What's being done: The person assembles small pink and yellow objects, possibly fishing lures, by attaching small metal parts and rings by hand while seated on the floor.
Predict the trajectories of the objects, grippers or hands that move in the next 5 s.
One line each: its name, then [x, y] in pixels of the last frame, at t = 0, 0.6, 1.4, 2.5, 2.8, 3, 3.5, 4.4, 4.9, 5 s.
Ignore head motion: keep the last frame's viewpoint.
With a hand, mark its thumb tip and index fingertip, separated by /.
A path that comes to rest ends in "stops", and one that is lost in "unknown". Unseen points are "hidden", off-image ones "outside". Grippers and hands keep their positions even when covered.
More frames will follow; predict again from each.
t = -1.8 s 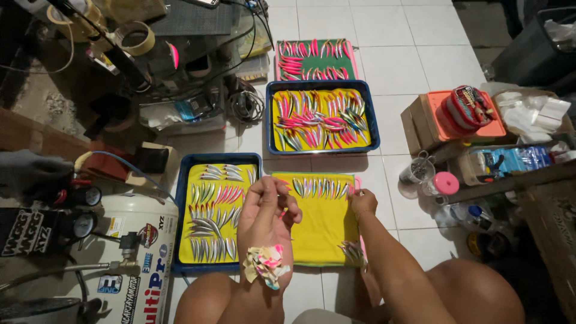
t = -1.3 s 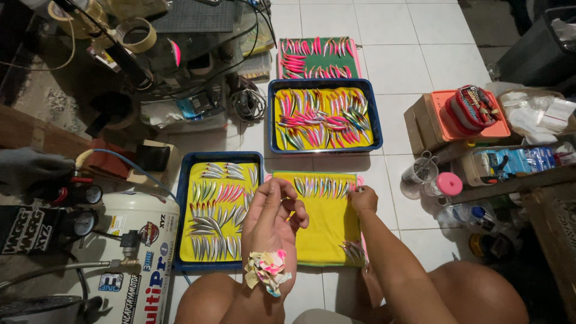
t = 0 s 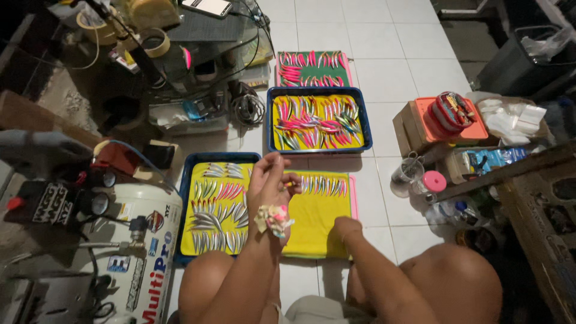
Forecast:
pink and silver fishing lure: hidden hidden [344, 194] [354, 195] [353, 194] [348, 195] [347, 206] [335, 196] stops
small dark craft knife: hidden hidden [369, 192] hidden hidden hidden hidden [379, 222] [380, 203] [384, 203]
left hand: [279, 158]/[278, 156] [296, 162]/[302, 190] [338, 199]/[347, 196] [352, 203]/[352, 200] [351, 203]/[351, 202] [341, 198]/[345, 199] [338, 202]/[346, 205] [329, 184]/[327, 180] [331, 188]/[334, 170] [330, 188]/[334, 171]
right hand: [336, 232]/[339, 235] [341, 185]/[344, 184] [376, 195]/[370, 182] [363, 198]/[357, 183] [362, 197]/[357, 186] [363, 196]/[354, 189] [361, 203]/[350, 204] [356, 203]/[353, 207] [355, 205]/[349, 212] [358, 199]/[350, 215]

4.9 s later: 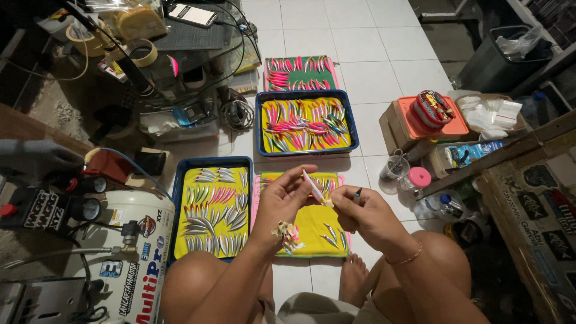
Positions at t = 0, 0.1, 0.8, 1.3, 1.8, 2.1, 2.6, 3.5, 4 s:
pink and silver fishing lure: [313, 186] [313, 187] [311, 189] [328, 185] [325, 195] [326, 195] [328, 195] [325, 196] [310, 188]
small dark craft knife: [357, 194] [360, 194] [354, 202] [371, 186] [368, 193] [396, 174] [377, 200] [380, 183] hidden
scrap of masking tape: [328, 202] [328, 203] [322, 198] [339, 184] [334, 193] [372, 169] [347, 186] [351, 182] [297, 235]
left hand: [309, 182]/[313, 166] [309, 182]/[313, 166] [316, 189]/[316, 182] [324, 194]/[326, 179] [330, 196]/[334, 197] [333, 202]/[340, 199] [323, 191]/[335, 197] [327, 200]/[328, 201] [315, 184]/[317, 180]
right hand: [334, 197]/[328, 205] [336, 192]/[329, 207] [328, 199]/[328, 201] [344, 186]/[338, 190] [338, 192]/[338, 190] [374, 169]/[371, 169] [345, 188]/[349, 183] [355, 179]/[353, 183] [304, 241]/[298, 236]

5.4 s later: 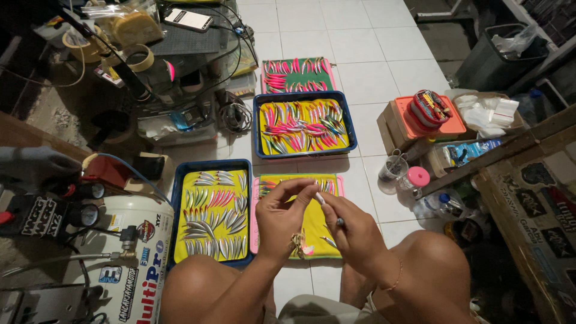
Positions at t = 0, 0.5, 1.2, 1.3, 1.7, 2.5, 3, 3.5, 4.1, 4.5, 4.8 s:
small dark craft knife: [340, 222] [338, 223] [349, 224] [348, 227] [352, 227] [354, 223] [350, 223] [350, 226] [348, 221] stops
left hand: [315, 188]/[314, 184] [288, 178]/[300, 190] [317, 190]/[315, 187] [313, 189]/[313, 188] [295, 179]/[302, 194] [313, 194]/[302, 189] [315, 189]/[317, 187] [291, 175]/[298, 188] [313, 185]/[314, 180] [297, 178]/[301, 190] [320, 188]/[317, 188]
right hand: [325, 210]/[316, 194] [328, 211]/[320, 192] [323, 211]/[323, 200] [323, 212]/[322, 202] [331, 209]/[332, 197] [331, 207]/[332, 196] [325, 211]/[325, 199] [321, 215]/[322, 207] [327, 205]/[325, 198] [327, 203]/[323, 196] [326, 204]/[320, 195]

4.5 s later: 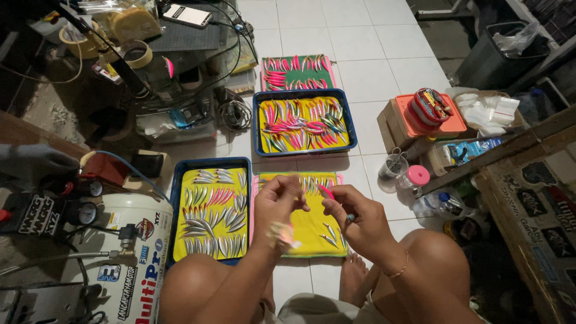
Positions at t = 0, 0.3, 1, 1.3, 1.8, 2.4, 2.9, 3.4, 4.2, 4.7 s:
pink and silver fishing lure: [326, 193] [326, 194] [321, 194] [321, 196] [321, 194] [319, 195] [320, 195] [319, 194] [323, 176] [307, 161]
small dark craft knife: [350, 219] [350, 219] [347, 220] [347, 221] [345, 219] [345, 219] [345, 218] [346, 218] [349, 197] hidden
left hand: [297, 177]/[300, 189] [320, 187]/[317, 187] [308, 181]/[313, 188] [305, 177]/[304, 184] [310, 179]/[315, 182] [299, 175]/[302, 182] [315, 184]/[314, 184] [309, 183]/[312, 187] [251, 161]/[265, 179] [235, 155]/[250, 168]
right hand: [327, 202]/[323, 195] [326, 203]/[320, 194] [323, 205]/[318, 196] [325, 206]/[319, 198] [323, 205]/[317, 194] [323, 206]/[317, 196] [322, 204]/[316, 195] [325, 203]/[319, 192] [329, 187]/[322, 179] [312, 166]/[315, 171]

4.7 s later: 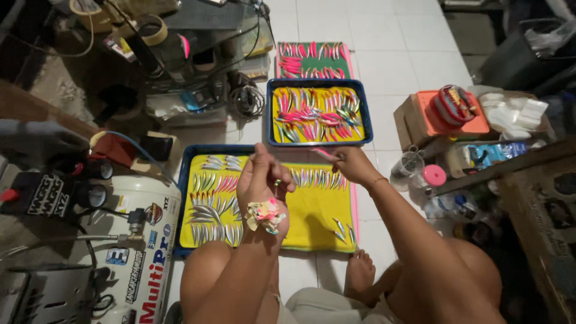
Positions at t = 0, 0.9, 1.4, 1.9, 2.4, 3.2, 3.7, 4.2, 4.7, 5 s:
pink and silver fishing lure: [325, 156] [334, 191] [335, 193] [335, 193] hidden hidden hidden hidden hidden hidden
silver patterned fishing lure: [340, 228] [340, 228] [337, 198] [333, 158] [342, 190] [344, 191] [321, 176] [322, 176] [316, 173] [328, 172]
small dark craft knife: hidden hidden hidden [372, 162] [393, 205] [375, 212] [363, 211] [371, 202] [374, 215] [376, 211]
left hand: [257, 146]/[272, 161] [254, 147]/[273, 170] [252, 146]/[269, 166] [329, 167]/[329, 164] [349, 199]/[348, 188] [351, 198]/[351, 188] [340, 179]/[334, 182] [338, 180]/[344, 186] [334, 177]/[337, 173] [338, 185]/[339, 171]
right hand: [328, 160]/[330, 165] [341, 197]/[343, 195] [340, 209]/[341, 212] [331, 169]/[331, 157] [353, 194]/[353, 186] [362, 191]/[363, 191] [351, 195]/[352, 194] [354, 192]/[351, 193] [350, 197]/[345, 192] [349, 200]/[346, 199]

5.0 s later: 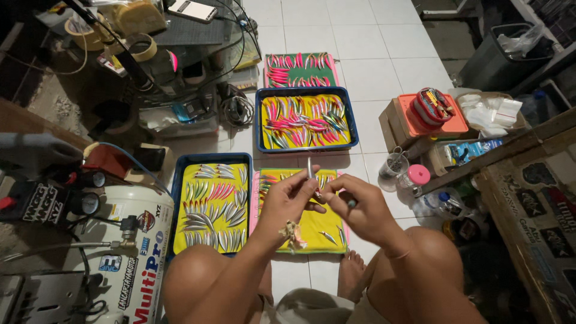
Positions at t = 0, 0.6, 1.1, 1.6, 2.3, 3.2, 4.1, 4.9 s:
silver patterned fishing lure: [311, 172] [320, 170] [317, 175] [311, 172] [310, 179] [307, 178] [302, 177] [296, 173]
small dark craft knife: [351, 203] [349, 204] [362, 193] [359, 196] [353, 198] [350, 195] [356, 189] [355, 190]
scrap of masking tape: [320, 195] [322, 198] [324, 200] [323, 193] hidden [322, 183] stops
left hand: [315, 181]/[318, 168] [318, 179]/[315, 169] [320, 185]/[323, 174] [315, 180]/[317, 170] [320, 184]/[321, 181] [315, 180]/[318, 170] [308, 177]/[313, 165] [301, 172]/[307, 163]
right hand: [325, 194]/[323, 193] [321, 200]/[320, 193] [327, 202]/[326, 200] [326, 200]/[323, 190] [321, 198]/[318, 199] [326, 189]/[325, 184] [327, 183]/[321, 184] [330, 184]/[321, 181]

